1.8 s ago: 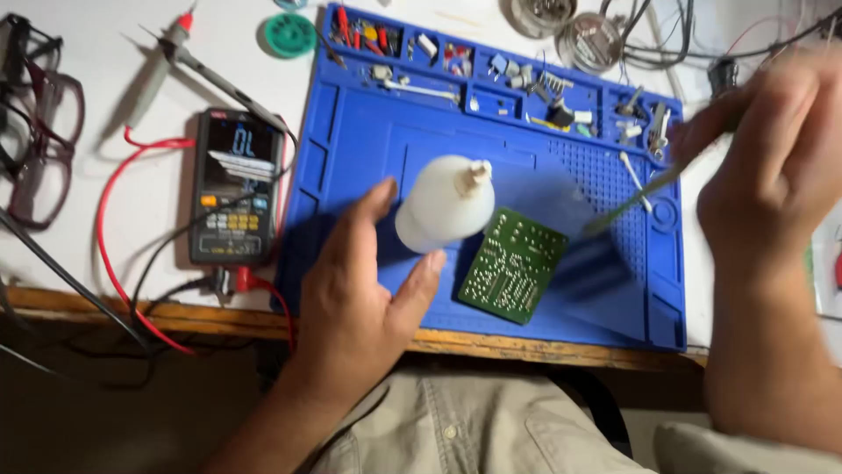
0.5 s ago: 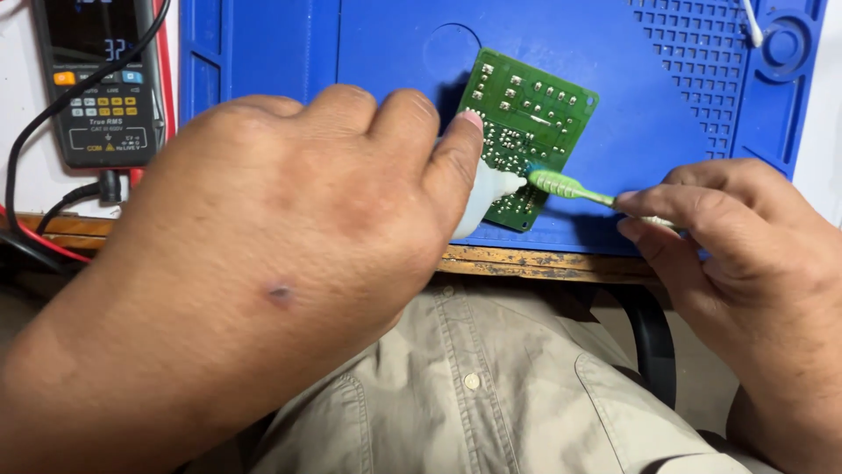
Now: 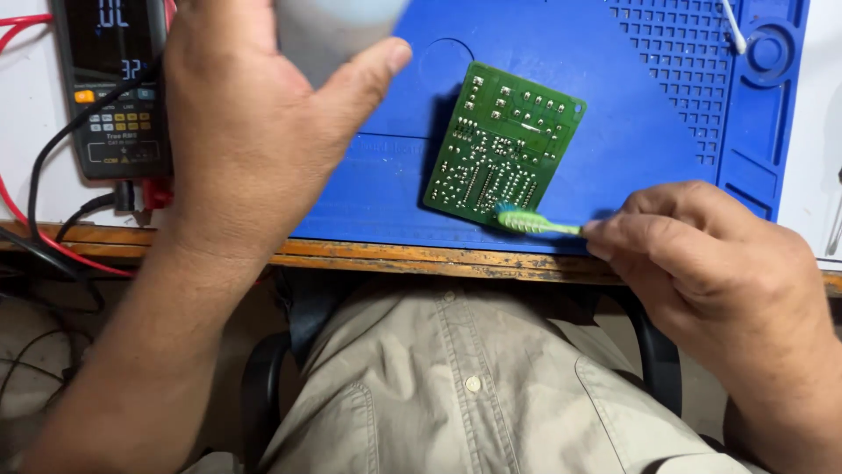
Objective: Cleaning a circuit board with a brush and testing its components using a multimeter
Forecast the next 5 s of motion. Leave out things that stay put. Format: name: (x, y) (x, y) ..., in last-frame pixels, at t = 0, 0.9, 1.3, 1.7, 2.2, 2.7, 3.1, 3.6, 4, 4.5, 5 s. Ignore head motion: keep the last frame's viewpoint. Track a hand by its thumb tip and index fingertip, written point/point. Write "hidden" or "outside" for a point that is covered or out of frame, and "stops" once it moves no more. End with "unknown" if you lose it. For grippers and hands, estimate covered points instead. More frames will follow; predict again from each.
white plastic squeeze bottle: (331, 26) (288, 47) stops
green toothbrush: (579, 230) (620, 188) (586, 224) (574, 201) (549, 219) (528, 230) (518, 208) (562, 243) (588, 225) (537, 221) (577, 214)
left hand: (383, 38)/outside (519, 246)/(535, 74) (521, 247)/(537, 74) (532, 259)/(541, 66) (525, 255)/(536, 63) (477, 230)/(528, 67) (480, 213)/(523, 73) (485, 226)/(527, 73) (478, 225)/(528, 70) (481, 229)/(524, 66) (476, 215)/(527, 70)
right hand: (607, 239)/(615, 222) (620, 213)/(624, 201) (623, 227)/(624, 209) (591, 208)/(592, 201) (572, 201)/(589, 217) (542, 204)/(565, 236) (550, 202)/(522, 198) (596, 202)/(606, 227) (612, 232)/(618, 222) (564, 246)/(566, 222) (589, 219)/(586, 203)

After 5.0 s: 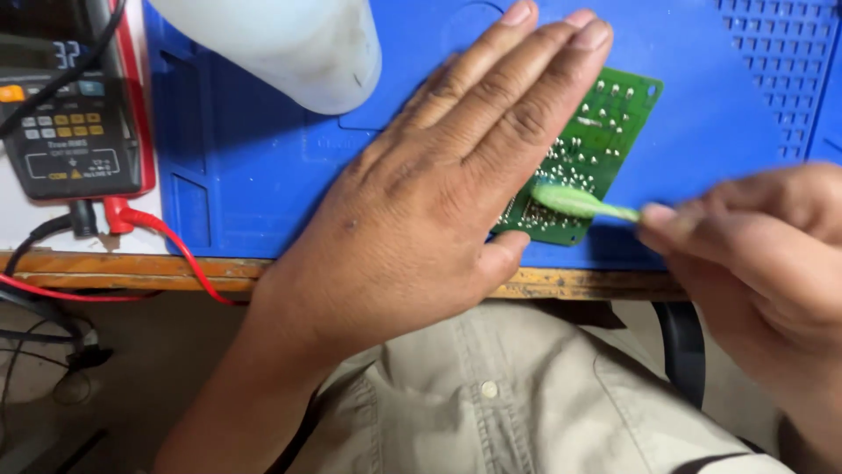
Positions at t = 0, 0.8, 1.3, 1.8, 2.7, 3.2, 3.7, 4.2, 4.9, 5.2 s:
white plastic squeeze bottle: (283, 42) (283, 42) (283, 42) (283, 42) (283, 42) (283, 42) (402, 128) (448, 171) (459, 195) (460, 201)
green toothbrush: (631, 215) (600, 240) (643, 194) (654, 244) (644, 208) (710, 209) (707, 175) (647, 197) (678, 168) (673, 97)
green circuit board: (581, 155) (581, 155) (581, 155) (580, 142) (571, 149) (554, 154) stops
left hand: (508, 218)/(592, 41) (492, 215)/(593, 39) (492, 209)/(599, 38) (501, 217)/(596, 33) (507, 209)/(593, 34) (421, 289)/(331, 306) (323, 99)/outside (346, 149)/(412, 74) (367, 175)/(414, 98) (373, 184)/(421, 111)
right hand: (646, 221)/(644, 203) (622, 255)/(627, 242) (651, 211)/(671, 205) (670, 245)/(676, 249) (669, 230)/(666, 217) (728, 233)/(732, 199) (717, 197)/(737, 172) (696, 203)/(696, 190) (710, 181)/(716, 154) (668, 139)/(676, 122)

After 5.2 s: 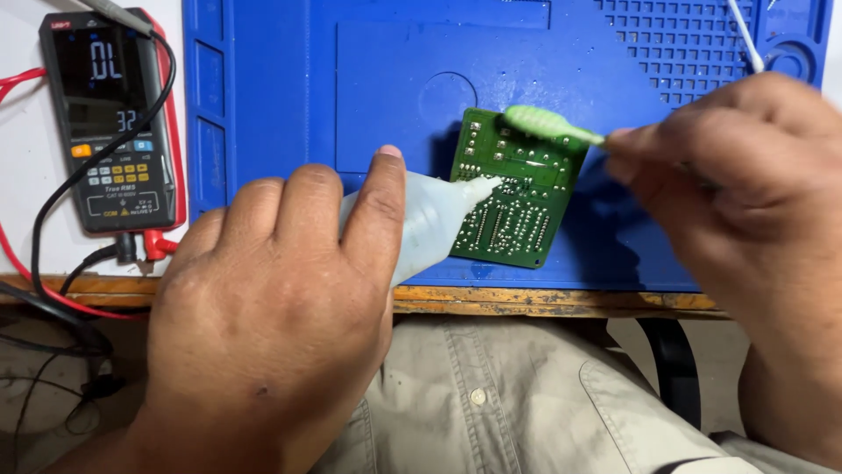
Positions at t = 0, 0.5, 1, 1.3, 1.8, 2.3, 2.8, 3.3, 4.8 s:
white plastic squeeze bottle: (414, 224) (401, 240) (363, 258) (241, 51) (208, 64) stops
green toothbrush: (597, 140) (547, 175) (562, 263) (558, 249) (498, 254) (568, 270) (604, 212) (610, 171) (687, 170)
left hand: (346, 211)/(387, 154) (340, 229)/(373, 174) (359, 315)/(323, 178) (331, 55)/outside (350, 216)/(243, 156) (459, 272)/(496, 104) (471, 266)/(480, 99) (476, 263)/(484, 103) (338, 55)/(316, 22)
right hand: (598, 174)/(601, 160) (569, 185)/(570, 185) (604, 272)/(590, 251) (593, 256)/(589, 238) (540, 252)/(522, 243) (600, 289)/(589, 271) (628, 235)/(625, 219) (637, 201)/(630, 177) (682, 184)/(700, 154)

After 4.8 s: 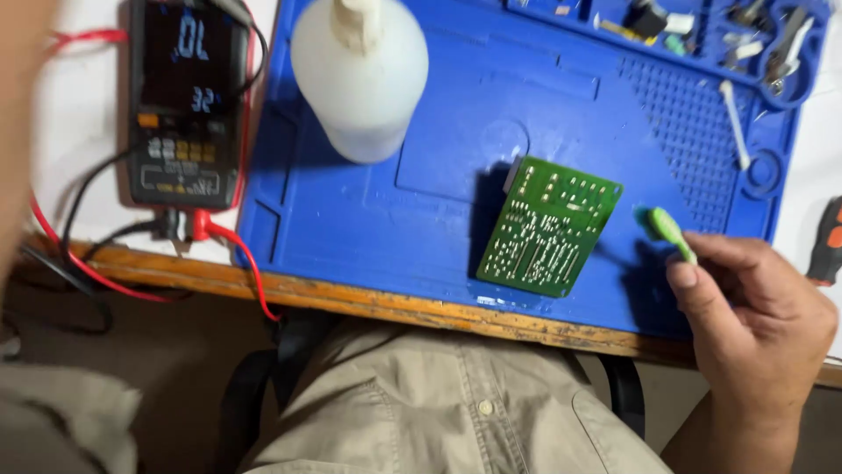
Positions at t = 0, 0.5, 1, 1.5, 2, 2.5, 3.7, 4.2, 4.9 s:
green toothbrush: (684, 248) (644, 186) (682, 172) (695, 180) (690, 183) (680, 184) (665, 172) (673, 170) (678, 173)
green circuit board: (549, 226) (563, 217) (587, 207) (594, 207) (590, 209) (578, 209) (592, 241) (587, 135) (577, 139)
crumpled white tissue: hidden (491, 288) (539, 289) (563, 307) (488, 306) (585, 334) (649, 209) (672, 187) (659, 166)
left hand: (387, 79)/(371, 44) (495, 318)/(468, 293) (537, 309)/(551, 299) (544, 289)/(531, 320) (479, 329)/(489, 309) (573, 345)/(554, 366) (647, 223)/(639, 215) (666, 213)/(638, 230) (663, 213)/(651, 223)
right hand: (680, 259)/(695, 236) (605, 230)/(656, 150) (639, 195)/(674, 154) (652, 193)/(681, 166) (643, 206)/(672, 169) (622, 215)/(667, 168) (615, 228)/(655, 169) (619, 237)/(668, 152) (618, 232)/(666, 160)

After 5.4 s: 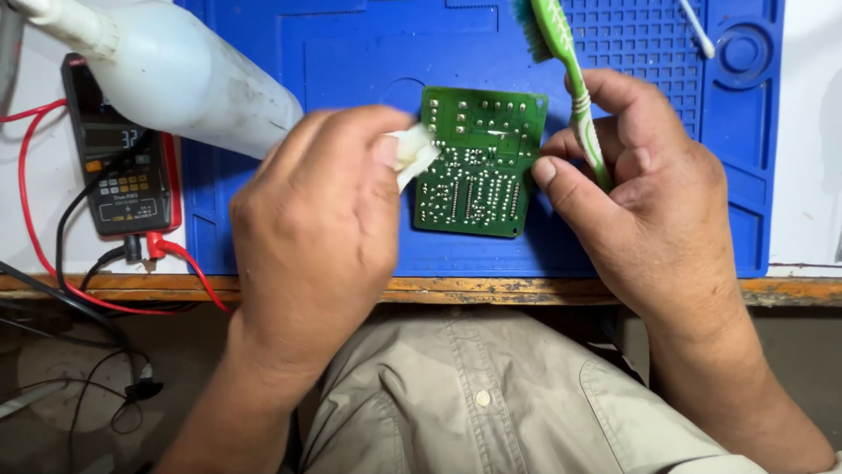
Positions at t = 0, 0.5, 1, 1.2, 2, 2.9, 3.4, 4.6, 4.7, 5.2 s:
green toothbrush: (576, 86) (707, 77) (722, 82) (707, 78) (592, 230) (808, 173) (519, 220) (500, 79) (454, 139) (470, 107)
green circuit board: (479, 162) (511, 141) (611, 42) (611, 42) (611, 42) (488, 186) (445, 201) (448, 225) (444, 259) (444, 231)
crumpled white tissue: (412, 153) (434, 162) (451, 170) (468, 206) (509, 191) (653, 204) (516, 183) (439, 162) (423, 185) (438, 175)
left hand: (389, 148)/(406, 126) (429, 154)/(426, 133) (482, 213)/(485, 199) (496, 253)/(503, 248) (488, 200)/(521, 127) (476, 144)/(470, 169) (499, 302)/(389, 161) (504, 269)/(362, 201) (490, 282)/(382, 198) (499, 266)/(367, 195)
right hand: (541, 171)/(567, 83) (582, 143)/(618, 108) (637, 116)/(635, 113) (623, 120)/(618, 108) (519, 249)/(554, 168) (675, 200)/(677, 196) (527, 220)/(522, 191) (441, 131)/(460, 147) (435, 167)/(435, 160) (458, 130)/(474, 130)

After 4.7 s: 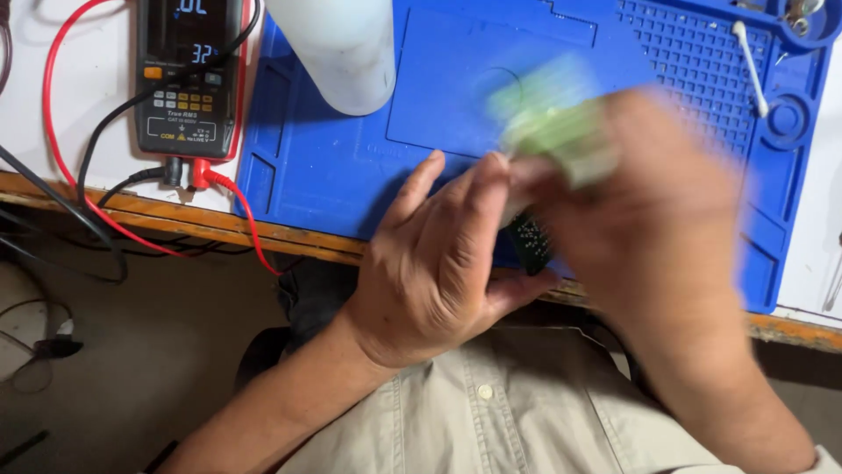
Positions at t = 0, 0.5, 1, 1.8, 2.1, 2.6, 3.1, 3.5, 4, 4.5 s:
green toothbrush: (566, 125) (584, 99) (576, 121) (549, 214) (732, 150) (704, 154) (705, 155) (708, 156) (711, 157) (701, 151)
green circuit board: (531, 240) (535, 213) (524, 193) (544, 164) (548, 170) (550, 167) (547, 164) (550, 163) (548, 166) (574, 165)
crumpled white tissue: (518, 165) (531, 159) (548, 155) (545, 227) (646, 186) (641, 184) (637, 189) (636, 190) (637, 189) (632, 185)
left hand: (556, 272)/(493, 166) (560, 259)/(484, 159) (557, 255)/(479, 148) (556, 257)/(474, 141) (553, 253)/(470, 143) (549, 246)/(483, 149) (543, 245)/(484, 151) (542, 241)/(484, 147) (550, 255)/(481, 142) (573, 233)/(549, 75)
right hand: (533, 149)/(542, 142) (562, 119)/(584, 122) (559, 137)/(589, 154) (545, 225)/(570, 200) (659, 176)/(673, 177) (652, 174)/(667, 168) (649, 187)/(669, 171) (656, 187)/(671, 173) (661, 183)/(670, 170) (657, 177)/(666, 168)

